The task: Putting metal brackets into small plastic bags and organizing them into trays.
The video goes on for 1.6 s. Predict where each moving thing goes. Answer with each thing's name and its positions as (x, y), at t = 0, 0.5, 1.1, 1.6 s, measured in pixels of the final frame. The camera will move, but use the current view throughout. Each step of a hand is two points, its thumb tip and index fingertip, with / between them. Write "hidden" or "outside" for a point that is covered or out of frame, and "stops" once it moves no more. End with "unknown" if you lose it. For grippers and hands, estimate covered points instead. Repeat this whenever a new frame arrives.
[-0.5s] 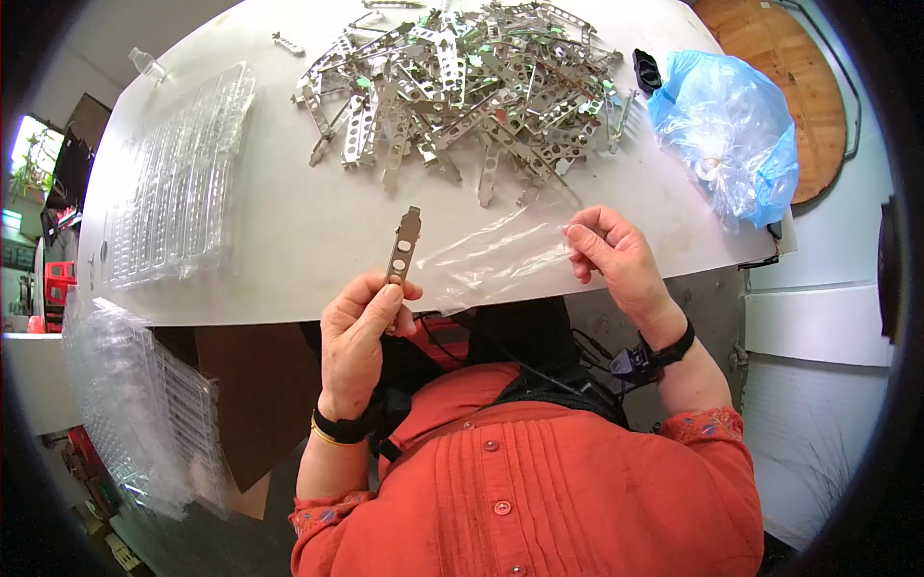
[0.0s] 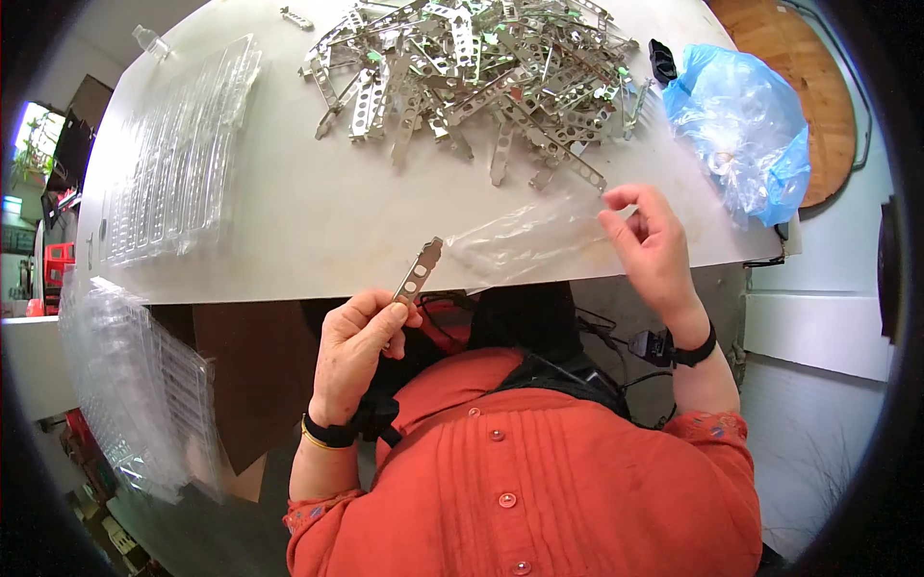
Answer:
perforated metal bracket: (419, 271) (428, 293) (432, 290) (452, 292)
small clear plastic bag: (525, 242) (526, 231) (527, 232) (540, 225)
left hand: (400, 307)/(411, 311) (411, 322)/(420, 330) (414, 320)/(425, 327) (434, 320)/(444, 327)
right hand: (606, 219)/(613, 200) (492, 298)/(491, 275) (485, 300)/(485, 294) (500, 281)/(514, 269)

